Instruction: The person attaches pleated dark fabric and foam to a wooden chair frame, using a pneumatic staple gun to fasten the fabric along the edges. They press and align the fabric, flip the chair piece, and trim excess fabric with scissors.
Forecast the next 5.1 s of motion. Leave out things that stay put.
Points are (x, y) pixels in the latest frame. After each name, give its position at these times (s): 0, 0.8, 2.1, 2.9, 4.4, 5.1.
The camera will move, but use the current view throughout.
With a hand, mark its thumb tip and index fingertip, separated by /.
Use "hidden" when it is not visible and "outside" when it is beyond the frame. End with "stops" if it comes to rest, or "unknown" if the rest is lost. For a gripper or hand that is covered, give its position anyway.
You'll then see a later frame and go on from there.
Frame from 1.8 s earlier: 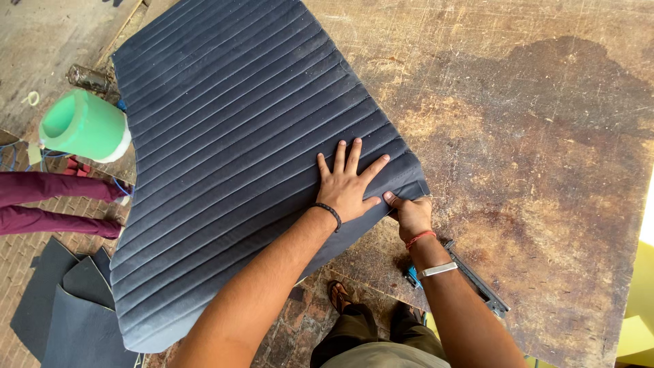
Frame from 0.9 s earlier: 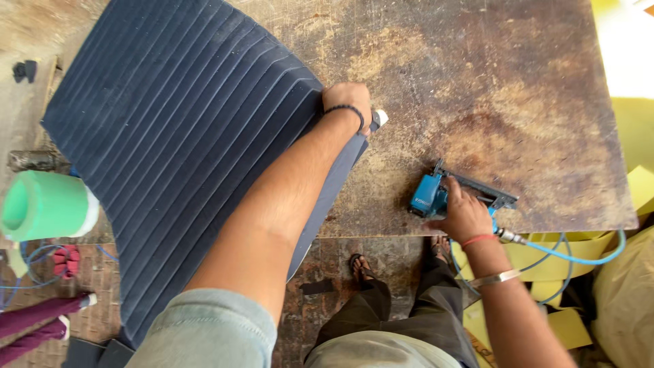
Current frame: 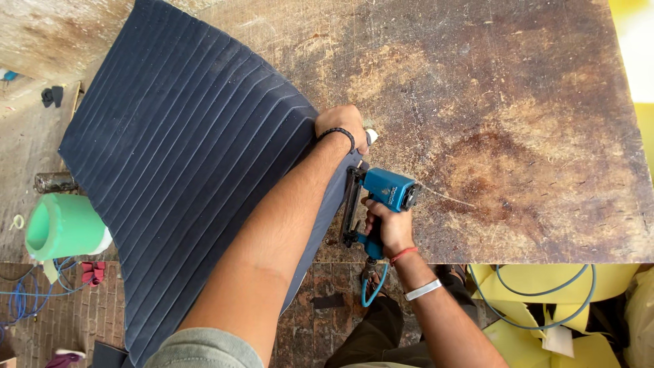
chair panel covered in pleated dark fabric: (194, 153) (228, 177) (223, 186) (227, 187) (220, 180) (218, 168)
blue pneumatic staple gun: (378, 204) (425, 187) (425, 187) (425, 187) (412, 198) (425, 199)
left hand: (362, 153)/(351, 136) (268, 271)/(268, 231) (279, 262)/(279, 266) (277, 254)/(252, 210) (287, 239)/(262, 202) (315, 214)/(294, 168)
right hand: (370, 203)/(366, 201) (363, 214)/(354, 194) (299, 239)/(294, 238) (323, 236)/(316, 237) (400, 209)/(404, 182) (354, 176)/(343, 178)

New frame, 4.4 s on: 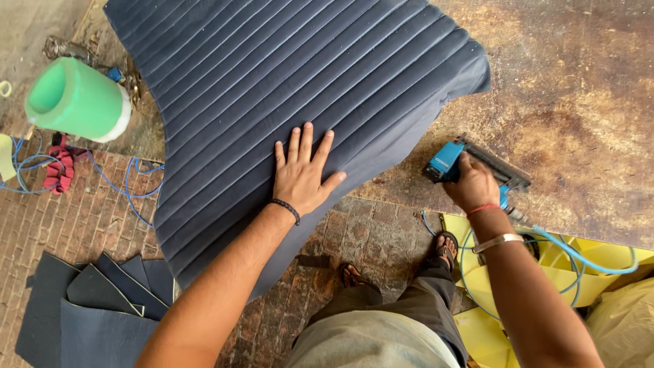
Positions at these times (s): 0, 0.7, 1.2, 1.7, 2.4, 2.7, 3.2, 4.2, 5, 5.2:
chair panel covered in pleated dark fabric: (296, 92) (287, 83) (291, 78) (291, 90) (297, 91) (301, 100) (313, 99) (309, 67) (301, 70) (303, 74)
blue pneumatic staple gun: (472, 169) (479, 175) (479, 175) (409, 183) (420, 169) (463, 170) (463, 170) (463, 170) (400, 164) (388, 162)
left hand: (343, 174)/(329, 129) (377, 158)/(373, 104) (379, 158)/(386, 102) (371, 157)/(380, 99) (329, 196)/(336, 141) (238, 226)/(210, 199) (273, 226)/(237, 226) (356, 148)/(326, 101) (339, 156)/(321, 104) (338, 156)/(320, 104)
right hand: (447, 181)/(458, 157) (417, 135)/(399, 136) (442, 193)/(486, 162) (400, 196)/(404, 175) (416, 187)/(428, 176) (408, 165)/(429, 130) (386, 92)/(415, 71) (356, 139)/(358, 137) (390, 173)/(391, 159) (377, 172)/(374, 164)

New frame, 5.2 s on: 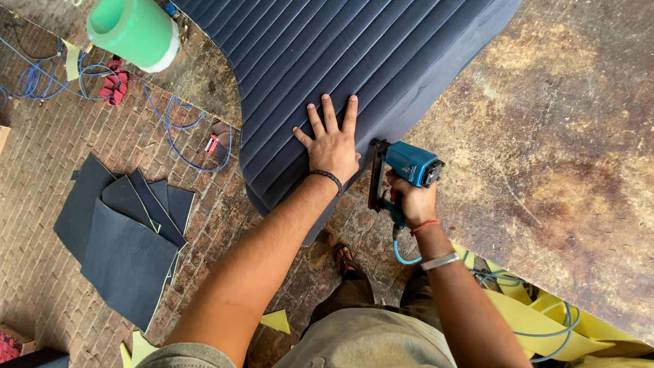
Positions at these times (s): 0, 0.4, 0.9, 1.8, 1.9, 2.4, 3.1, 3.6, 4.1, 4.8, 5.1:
chair panel covered in pleated dark fabric: (342, 61) (334, 75) (336, 88) (323, 106) (315, 105) (338, 53) outside outside outside (198, 2) (220, 19)
blue pneumatic staple gun: (404, 176) (426, 168) (450, 181) stops
left hand: (356, 154)/(351, 97) (340, 159)/(329, 120) (309, 185)/(289, 153) (317, 207)/(308, 160) (316, 208)/(307, 160) (325, 198)/(296, 161) (301, 184)/(286, 166) (244, 168)/(234, 149) (195, 146)/(190, 127) (220, 45)/(204, 27) (226, 42)/(224, 38)
right hand: (391, 181)/(391, 172) (414, 179)/(424, 169) (331, 205)/(334, 199) (339, 207)/(343, 208) (364, 206)/(363, 204) (401, 192)/(399, 190) (286, 144)/(280, 110) (234, 147)/(231, 105) (193, 98)/(199, 62) (196, 58)/(208, 34) (213, 65)/(221, 44)

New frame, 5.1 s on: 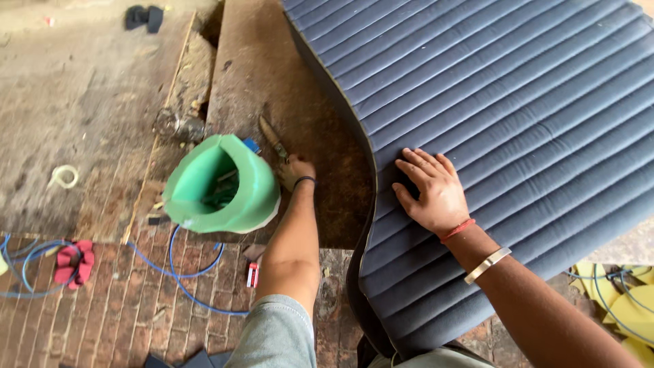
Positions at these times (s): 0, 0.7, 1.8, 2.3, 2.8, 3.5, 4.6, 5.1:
chair panel covered in pleated dark fabric: (490, 133) (538, 153) (428, 125) (444, 151) (441, 150) (434, 132) (418, 119) (418, 119)
large metal scissors: (276, 145) (437, 233) outside outside (603, 199) (595, 185) (543, 215) (494, 229)
long strip of dark fabric: hidden hidden hidden hidden hidden (538, 214) (502, 222) (509, 241)
left hand: (305, 156)/(296, 152) (428, 280)/(441, 284) (599, 209)/(583, 199) (569, 203)/(568, 207) (518, 216)/(522, 223) (540, 207)/(543, 216) (460, 225)/(450, 230) (482, 234)/(471, 235)
right hand: (397, 187)/(400, 160) (458, 267)/(445, 259) outside outside (636, 221)/(637, 205) (634, 192)/(636, 180) (563, 217)/(570, 213) (519, 235)/(534, 224)

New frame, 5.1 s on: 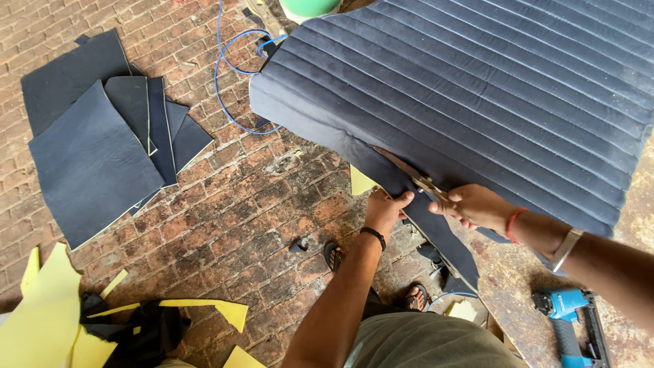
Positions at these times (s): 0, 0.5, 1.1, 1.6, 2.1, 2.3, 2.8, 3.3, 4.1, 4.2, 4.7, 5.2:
chair panel covered in pleated dark fabric: (475, 102) (475, 102) (475, 102) (475, 102) (475, 102) (475, 102) (475, 102) (475, 102) (475, 102) (475, 102) (475, 102) (453, 97)
large metal scissors: (421, 182) (403, 172) (398, 169) (395, 173) (387, 165) (367, 152) (345, 136) (308, 116) (293, 137) (311, 141) (525, 210) (641, 276)
long strip of dark fabric: (421, 215) (401, 216) (400, 210) (368, 175) (367, 181) (362, 175) (345, 161) (339, 157) (301, 184) (288, 193) (283, 232) (283, 232)
left hand: (412, 194)/(405, 193) (404, 207)/(401, 205) (364, 175)/(359, 173) (356, 155)/(353, 153) (356, 165)/(357, 162) (357, 166)/(357, 165) (354, 172)/(352, 173) (356, 179)/(353, 176) (316, 194)/(313, 190) (294, 192)/(286, 191) (419, 182)/(420, 157) (563, 270)/(567, 213)
right hand: (430, 209)/(448, 222) (405, 199)/(423, 207) (409, 196)/(409, 198) (408, 208)/(417, 191) (399, 198)/(415, 200) (383, 184)/(397, 191) (361, 165)/(373, 169) (320, 139)/(339, 148) (314, 169)/(330, 176) (323, 171)/(338, 179) (503, 234)/(494, 252) (608, 279)/(599, 290)

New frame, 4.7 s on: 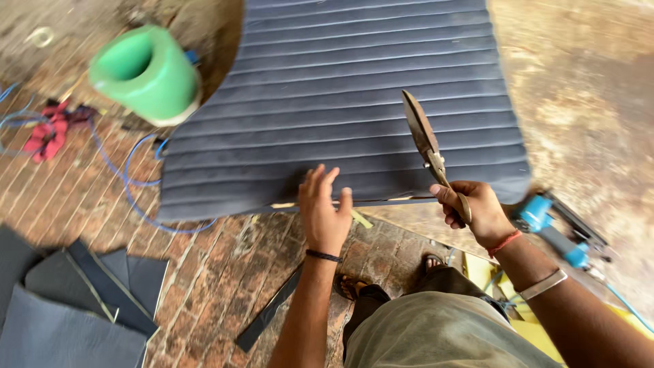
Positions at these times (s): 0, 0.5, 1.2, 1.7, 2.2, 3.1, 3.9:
chair panel covered in pleated dark fabric: (363, 118) (365, 84) (347, 60) (342, 58) (367, 75) (384, 92) (396, 73)
blue pneumatic staple gun: (554, 227) (554, 227) (554, 227) (554, 227) (554, 227) (634, 186) outside
large metal scissors: (434, 162) (552, 142) (564, 115) (564, 115) (564, 115) (564, 115) (569, 117)
left hand: (347, 189)/(333, 169) (497, 182)/(469, 137) (455, 162)/(442, 120) (446, 181)/(438, 138) (333, 257)/(345, 238) (477, 141)/(453, 103) (556, 109)/(563, 74)
right hand: (435, 188)/(440, 204) (535, 158)/(536, 170) (432, 78)/(423, 82) (424, 92)/(421, 95) (423, 227)/(418, 223) (546, 193)/(529, 171) (551, 145)/(568, 129)

